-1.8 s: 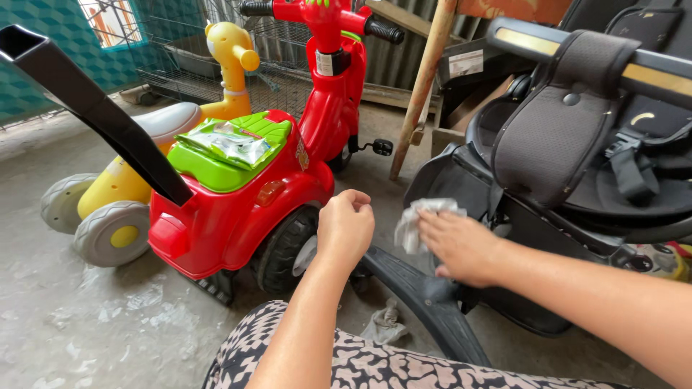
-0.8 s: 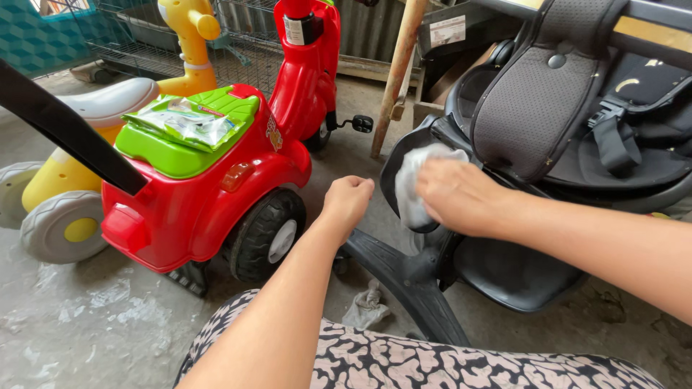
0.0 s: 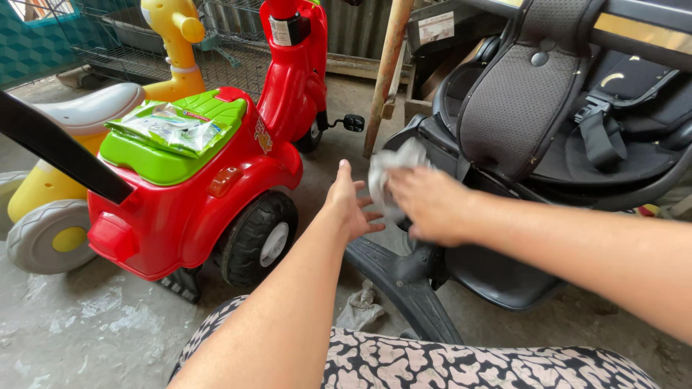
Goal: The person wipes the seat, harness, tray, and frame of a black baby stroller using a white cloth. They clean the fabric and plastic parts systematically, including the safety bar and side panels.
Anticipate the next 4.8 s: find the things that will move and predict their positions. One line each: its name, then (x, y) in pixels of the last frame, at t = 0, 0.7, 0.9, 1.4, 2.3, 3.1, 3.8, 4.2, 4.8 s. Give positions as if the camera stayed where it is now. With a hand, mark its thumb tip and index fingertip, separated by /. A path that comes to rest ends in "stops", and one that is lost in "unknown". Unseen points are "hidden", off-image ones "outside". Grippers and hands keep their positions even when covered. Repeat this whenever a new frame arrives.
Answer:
white cloth wipe: (391, 173) (410, 139) (405, 140) (407, 153) (391, 135) (411, 165) (423, 175) (391, 147) (470, 219)
black baby stroller: (562, 151) (570, 153) (566, 149) (558, 142) (552, 144) (547, 142) (555, 141) (547, 138) (555, 150)
left hand: (345, 162)/(363, 184) (378, 192)/(383, 197) (377, 197)/(379, 197) (372, 202)/(369, 191) (374, 202)/(371, 190) (365, 199)/(366, 190) (364, 206)/(367, 191) (359, 201)/(359, 185) (368, 202)/(363, 190)
right hand: (414, 238)/(394, 187) (423, 174)/(422, 161) (436, 155)/(436, 153) (440, 166)/(440, 162) (417, 141)/(421, 138) (437, 163)/(442, 157) (448, 165)/(451, 160) (414, 142)/(418, 136) (504, 231)/(494, 228)

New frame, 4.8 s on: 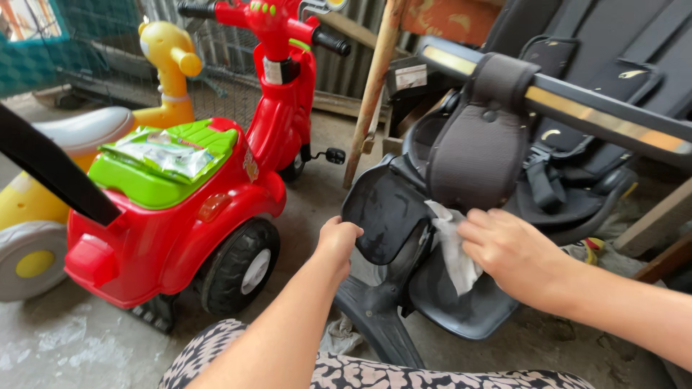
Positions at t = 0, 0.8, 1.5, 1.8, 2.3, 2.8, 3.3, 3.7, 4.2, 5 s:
white cloth wipe: (454, 249) (561, 244) (551, 178) (574, 162) (607, 152) (585, 143) (589, 170) (580, 174) (659, 123) outside
black baby stroller: (524, 189) (569, 196) (522, 156) (516, 150) (507, 154) stops
left hand: (359, 232)/(354, 220) (549, 316)/(556, 238) (421, 248)/(449, 193) (413, 219)/(442, 169) (425, 224)/(438, 167) (424, 233)/(441, 174) (422, 243)/(439, 179) stops
right hand: (484, 260)/(476, 258) (551, 265)/(550, 259) (502, 211)/(502, 207) (557, 183)/(557, 174) (613, 165)/(607, 157) (567, 164)/(571, 165) (584, 165)/(575, 169) (578, 178)/(564, 177) (669, 114)/(672, 107) (609, 115)/(664, 86)

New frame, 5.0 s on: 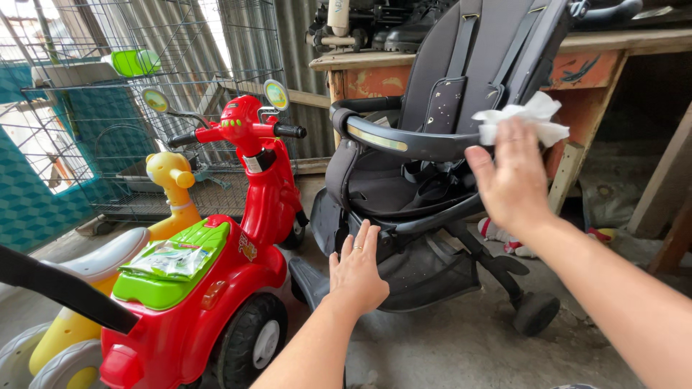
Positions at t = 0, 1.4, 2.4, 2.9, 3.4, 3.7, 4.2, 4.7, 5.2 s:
white cloth wipe: (523, 119) (554, 129) (494, 149) (492, 163) (544, 177) (541, 85) (488, 185) (516, 147) (544, 103)
black baby stroller: (419, 194) (419, 194) (419, 186) (417, 189) (424, 172) (424, 179) (427, 176) stops
left hand: (373, 286)/(372, 227) (370, 285)/(372, 226) (339, 232)/(343, 211) (339, 225)/(343, 205) (384, 219)/(377, 177) (402, 235)/(395, 184) (410, 233)/(400, 187) (410, 228)/(404, 188) (415, 215)/(404, 192)
right hand: (469, 148)/(505, 113) (512, 115)/(505, 125) (493, 138)/(489, 141) (495, 136)/(490, 139) (551, 166)/(547, 164) (538, 119)/(542, 96) (497, 182)/(488, 171) (506, 179)/(497, 164) (555, 120)/(536, 110)

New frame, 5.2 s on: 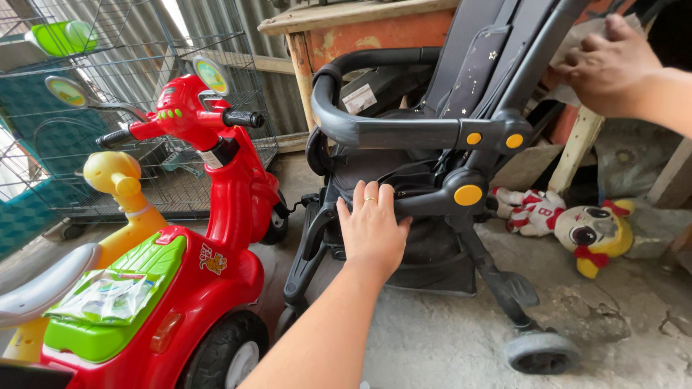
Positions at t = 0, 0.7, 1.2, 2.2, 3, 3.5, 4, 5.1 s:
white cloth wipe: (573, 54) (568, 82) (587, 95) (415, 207) (441, 225) (432, 231) (429, 221) (424, 224)
black baby stroller: (422, 175) (394, 185) (382, 200) (402, 193) (408, 206) (409, 209) (403, 208) (398, 210)
left hand: (404, 221)/(389, 193) (333, 205)/(344, 188) (342, 226)/(339, 195) (382, 231)/(378, 187) (385, 239)/(380, 188) (383, 245)/(379, 190) (376, 248)/(373, 191) (374, 252)/(372, 190)
right hand: (588, 79)/(562, 65) (590, 101)/(590, 98) (608, 144)/(586, 139) (422, 209)/(406, 209) (450, 215)/(452, 208) (440, 235)/(433, 223) (429, 254)/(412, 232) (421, 263)/(400, 228)

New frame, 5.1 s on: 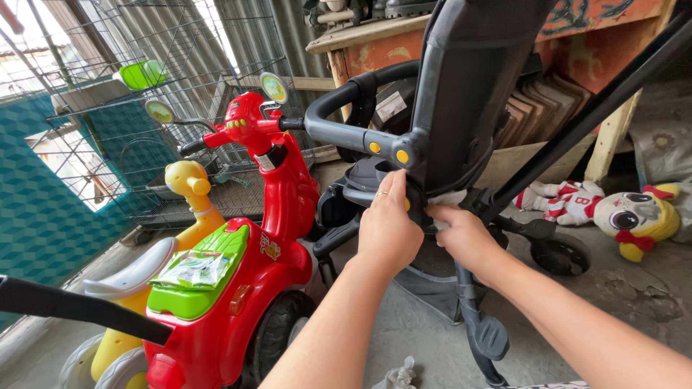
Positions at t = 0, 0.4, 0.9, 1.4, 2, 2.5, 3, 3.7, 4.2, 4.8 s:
white cloth wipe: (446, 203) (452, 192) (439, 216) (446, 218) (438, 207) (480, 176) hidden hidden (435, 207) (499, 82)
black baby stroller: (422, 186) (420, 186) (417, 185) (419, 184) (415, 187) (419, 185) (416, 186) (411, 185) (407, 185) (407, 182)
right hand: (445, 237)/(425, 209) (459, 228)/(438, 199) (451, 240)/(430, 216) (456, 216)/(454, 206) (443, 202)/(448, 207) (488, 161)/(482, 163) (528, 105)/(504, 110) (499, 140)/(488, 152) (430, 226)/(431, 221) (452, 115)/(458, 85)

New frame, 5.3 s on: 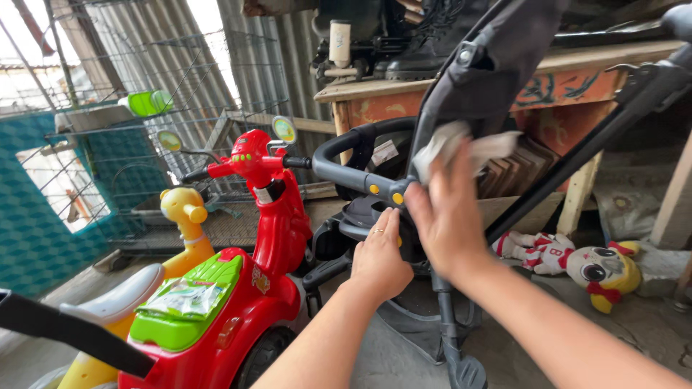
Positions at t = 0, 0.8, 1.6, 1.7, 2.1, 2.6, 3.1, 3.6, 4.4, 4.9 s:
white cloth wipe: (460, 149) (463, 177) (506, 132) (500, 122) (488, 137) (494, 147) (451, 220) (472, 199) (446, 226) (438, 242)
black baby stroller: (411, 225) (413, 215) (420, 209) (423, 207) (421, 210) (414, 209) (418, 211) (412, 210) (414, 212) (416, 214)
left hand: (401, 268)/(393, 208) (393, 203)/(395, 167) (407, 215)/(398, 169) (409, 216)/(398, 168) (405, 214)/(396, 170) (399, 223)/(395, 173) (402, 223)/(395, 172) (398, 223)/(396, 173) (401, 224)/(396, 172) (395, 229)/(399, 174)
right hand: (412, 191)/(435, 151) (424, 181)/(431, 167) (499, 105)/(486, 97) (534, 69)/(492, 68) (460, 129)/(473, 113) (516, 121)/(476, 133) (463, 201)/(443, 200) (500, 163)/(466, 171) (427, 221)/(418, 214) (425, 265)/(424, 237)

